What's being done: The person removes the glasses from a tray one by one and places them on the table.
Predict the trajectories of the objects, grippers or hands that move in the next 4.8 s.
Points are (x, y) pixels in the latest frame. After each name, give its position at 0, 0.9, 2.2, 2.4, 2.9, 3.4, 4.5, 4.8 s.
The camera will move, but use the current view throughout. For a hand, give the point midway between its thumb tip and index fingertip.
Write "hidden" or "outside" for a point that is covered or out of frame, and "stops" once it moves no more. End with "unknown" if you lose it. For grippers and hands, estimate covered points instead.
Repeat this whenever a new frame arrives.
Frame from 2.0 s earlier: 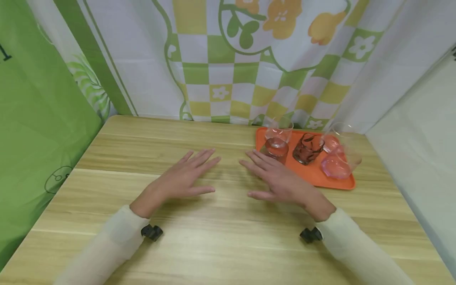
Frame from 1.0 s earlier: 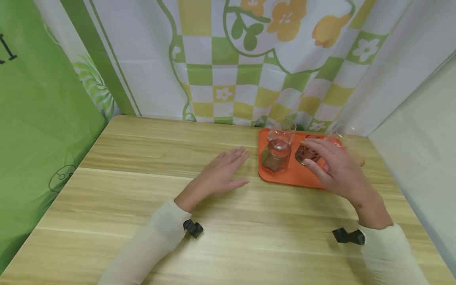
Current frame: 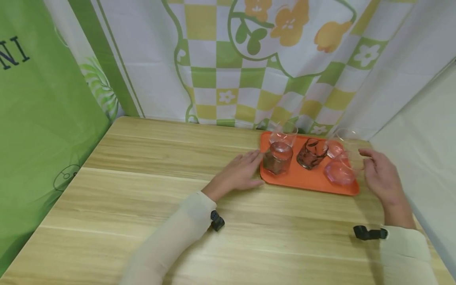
orange plastic tray: (309, 163) (309, 163) (298, 161) (292, 161) (280, 161) (270, 158) (265, 158) (265, 158)
smoky gray glass: (278, 158) (278, 158) (265, 157) (260, 156) (247, 155) (237, 154) (231, 153) (231, 153)
dark patterned glass: (312, 154) (312, 154) (300, 153) (296, 152) (284, 150) (274, 149) (268, 148) (268, 148)
clear faceted glass: (284, 138) (284, 138) (273, 136) (268, 135) (257, 134) (246, 132) (242, 132) (242, 132)
pink tinted glass: (343, 169) (343, 169) (331, 169) (326, 168) (312, 165) (302, 162) (295, 161) (295, 161)
tall clear glass: (341, 143) (341, 143) (328, 142) (324, 141) (312, 139) (301, 136) (297, 134) (297, 134)
right hand: (366, 153) (357, 169) (343, 170) (337, 170) (326, 168) (316, 164) (310, 164) (309, 164)

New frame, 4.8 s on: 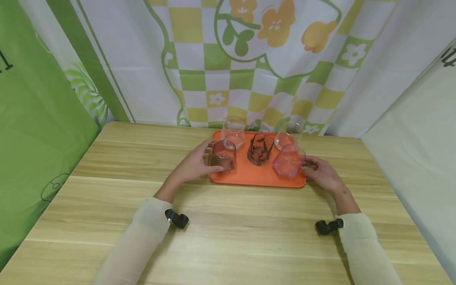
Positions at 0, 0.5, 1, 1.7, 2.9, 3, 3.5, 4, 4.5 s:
smoky gray glass: (223, 156) (223, 156) (223, 155) (222, 155) (160, 132) (154, 131) (143, 130) (141, 132) (140, 132)
left hand: (223, 153) (228, 151) (230, 152) (228, 151) (163, 127) (159, 126) (146, 124) (143, 125) (143, 126)

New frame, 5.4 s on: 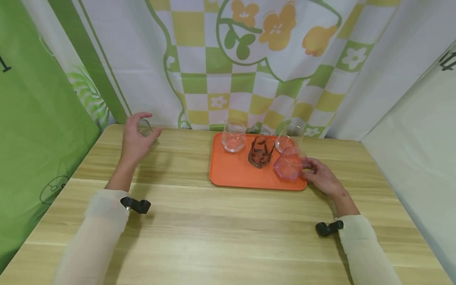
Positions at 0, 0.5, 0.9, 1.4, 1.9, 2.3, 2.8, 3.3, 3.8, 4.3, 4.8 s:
left hand: (160, 122) (192, 133) (219, 147) (248, 156) (261, 151) (265, 150) (267, 148) (267, 147) (267, 148) (266, 150) (258, 146)

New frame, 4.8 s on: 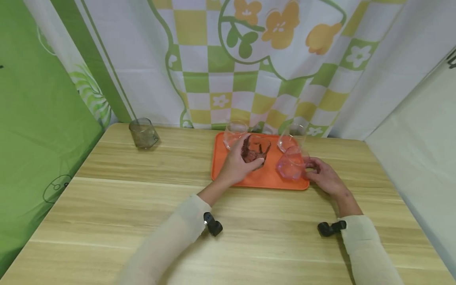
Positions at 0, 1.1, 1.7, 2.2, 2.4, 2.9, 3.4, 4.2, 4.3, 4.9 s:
dark patterned glass: (256, 150) (207, 142) (187, 137) (181, 137) (179, 138) stops
left hand: (260, 145) (213, 138) (193, 133) (186, 132) (184, 132) (181, 132) (180, 131) (180, 128) (181, 127) (207, 128)

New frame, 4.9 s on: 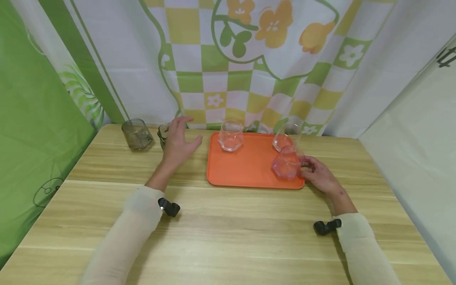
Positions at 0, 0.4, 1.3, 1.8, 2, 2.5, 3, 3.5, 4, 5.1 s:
clear faceted glass: (231, 135) (231, 135) (231, 136) (231, 136) (231, 136) (231, 136) (221, 135) (208, 134) (200, 136) (197, 137)
left hand: (202, 128) (218, 132) (230, 131) (234, 134) (234, 134) (235, 133) (225, 131) (214, 130) (204, 131) (201, 135)

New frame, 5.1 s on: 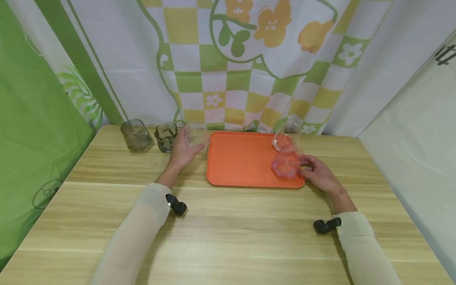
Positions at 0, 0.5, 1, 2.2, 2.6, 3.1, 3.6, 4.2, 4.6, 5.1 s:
left hand: (200, 135) (199, 135) (201, 130) (258, 159) (270, 164) (275, 160) (277, 157) (286, 154) (291, 158) (290, 159)

